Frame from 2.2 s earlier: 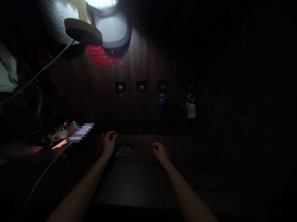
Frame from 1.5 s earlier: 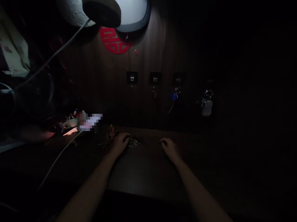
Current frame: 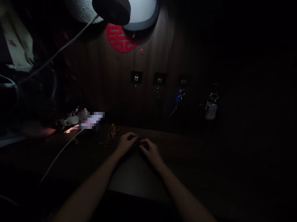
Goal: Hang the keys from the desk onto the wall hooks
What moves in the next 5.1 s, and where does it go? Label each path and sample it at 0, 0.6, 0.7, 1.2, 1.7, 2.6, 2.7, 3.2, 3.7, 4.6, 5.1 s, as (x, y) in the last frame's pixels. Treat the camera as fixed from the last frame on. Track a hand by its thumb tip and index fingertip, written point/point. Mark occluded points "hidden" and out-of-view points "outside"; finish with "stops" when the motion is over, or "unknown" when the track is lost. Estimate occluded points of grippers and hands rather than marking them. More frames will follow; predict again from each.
small dark key on a ring: (139, 141) (143, 140) (144, 141) (143, 139) (143, 140) (144, 141) (142, 141) (143, 118) (160, 90) (157, 92) (157, 92)
left hand: (137, 137)/(137, 137) (141, 140)/(144, 137) (143, 145)/(145, 139) (142, 143)/(143, 135) (141, 142)/(143, 135) (141, 140)/(142, 141) (141, 138)/(141, 138) (146, 114)/(145, 116) (161, 87)/(159, 86) (157, 103)/(155, 95) (142, 129)/(142, 125)
right hand: (141, 147)/(139, 143) (147, 141)/(144, 139) (147, 141)/(145, 139) (147, 139)/(145, 139) (148, 141)/(144, 138) (148, 139)/(146, 141) (152, 137)/(150, 139) (158, 138)/(156, 139) (157, 139)/(154, 140) stops

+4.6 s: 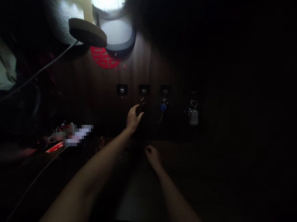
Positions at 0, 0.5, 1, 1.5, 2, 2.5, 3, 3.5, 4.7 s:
left hand: (143, 113)/(140, 105) (129, 141)/(130, 136) (126, 150)/(129, 145) (123, 152)/(126, 146) (124, 154)/(128, 147) (122, 153)/(126, 148) (132, 156)/(133, 150) (131, 154)/(133, 150) (127, 149)/(129, 152)
right hand: (146, 149)/(144, 150) (145, 149)/(143, 151) (144, 149)/(143, 151) (143, 150)/(142, 151) (134, 155)/(131, 149) (136, 151)/(135, 151) (134, 148)/(136, 149) (134, 148)/(136, 149) (134, 151)/(133, 153)

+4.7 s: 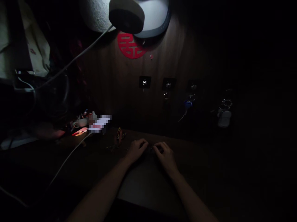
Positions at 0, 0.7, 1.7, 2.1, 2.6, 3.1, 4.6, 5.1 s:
dark-headed key on a ring: (151, 149) (150, 146) (168, 139) (176, 109) (166, 96) stops
left hand: (147, 143)/(149, 146) (149, 142)/(151, 143) (141, 138)/(144, 136) (142, 138)/(144, 137) (142, 137)/(145, 136) (142, 137)/(144, 136) (127, 131)/(129, 130) (145, 145)/(148, 142)
right hand: (155, 146)/(154, 148) (153, 145)/(152, 146) (170, 134)/(173, 132) (176, 103)/(177, 100) (167, 94)/(166, 91) (165, 107)/(169, 100) (152, 151)/(149, 148) (155, 148)/(153, 148)

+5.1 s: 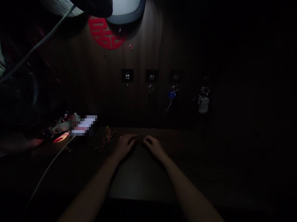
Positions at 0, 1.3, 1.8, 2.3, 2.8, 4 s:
keyring with dark keys: (140, 142) (139, 140) (140, 139) (143, 138) (149, 130) (150, 92)
right hand: (144, 141)/(143, 142) (143, 135)/(141, 136) (143, 137)/(142, 138) (147, 134)/(146, 135) (152, 126)/(151, 127) (149, 88)/(152, 88)

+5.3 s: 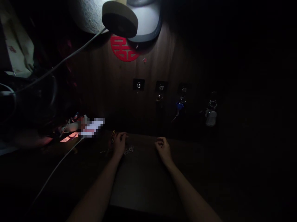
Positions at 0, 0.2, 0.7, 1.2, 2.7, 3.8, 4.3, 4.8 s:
bunch of silver keys: (129, 149) (129, 149) (129, 149) hidden (144, 145) (146, 144) (145, 146) (145, 147)
left hand: (124, 134)/(127, 134) (122, 134)/(125, 135) (129, 137)/(129, 142) (137, 150)/(139, 148) (143, 146)/(143, 141) (144, 147)/(146, 143) (143, 143)/(145, 146) (143, 146)/(145, 145)
right hand: (156, 142)/(157, 139) (154, 145)/(153, 143) (152, 148)/(148, 146) (151, 149)/(147, 147) (144, 146)/(146, 144) (150, 141)/(151, 142) (148, 142)/(147, 142) (148, 144)/(147, 145)

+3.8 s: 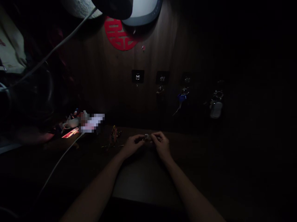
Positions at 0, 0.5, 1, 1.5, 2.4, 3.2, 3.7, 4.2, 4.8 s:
bunch of silver keys: (148, 138) (146, 140) (146, 140) (159, 130) (161, 90) (161, 92) stops
silver keys with reddish tag: hidden hidden hidden hidden hidden hidden hidden (132, 143) (138, 146)
left hand: (145, 141)/(148, 137) (143, 137)/(146, 140) (144, 140)/(146, 139) (140, 137)/(143, 136) (140, 138)/(142, 136) (139, 138)/(142, 137) (134, 131)/(137, 131) (130, 132)/(128, 136) (136, 140)/(136, 137)
right hand: (151, 135)/(152, 136) (149, 136)/(148, 136) (149, 138)/(148, 139) (161, 124)/(160, 125) (164, 84)/(163, 86) (164, 100)/(164, 95) (159, 125)/(158, 122) (153, 137)/(150, 135) (148, 142)/(144, 139)

